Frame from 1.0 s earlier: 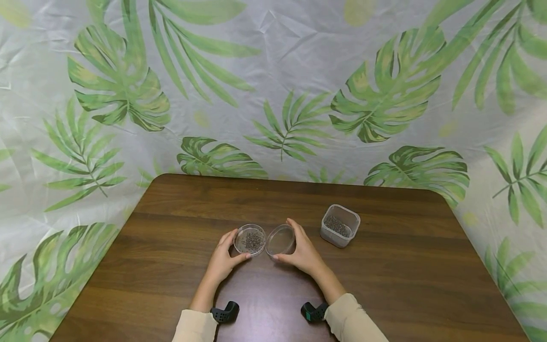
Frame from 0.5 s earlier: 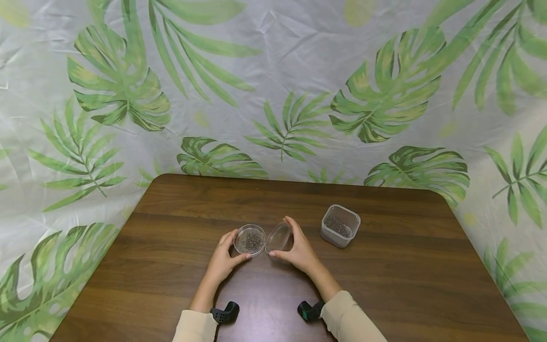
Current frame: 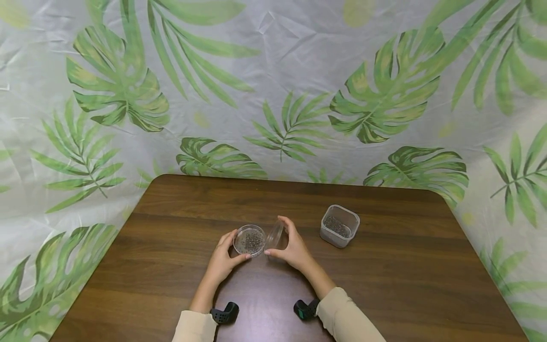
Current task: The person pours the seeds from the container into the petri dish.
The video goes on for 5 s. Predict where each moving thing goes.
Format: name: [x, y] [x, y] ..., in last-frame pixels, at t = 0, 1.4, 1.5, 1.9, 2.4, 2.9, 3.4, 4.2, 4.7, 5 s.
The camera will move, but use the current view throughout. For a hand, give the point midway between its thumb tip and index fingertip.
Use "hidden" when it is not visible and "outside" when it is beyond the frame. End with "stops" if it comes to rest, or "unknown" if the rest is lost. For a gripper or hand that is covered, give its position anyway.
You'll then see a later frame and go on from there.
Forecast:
clear round petri dish lid: [274, 237] [267, 235] [267, 234] [263, 235] [258, 235] [254, 236] stops
right hand: [276, 232] [270, 231] [270, 231] [266, 233] [262, 235] stops

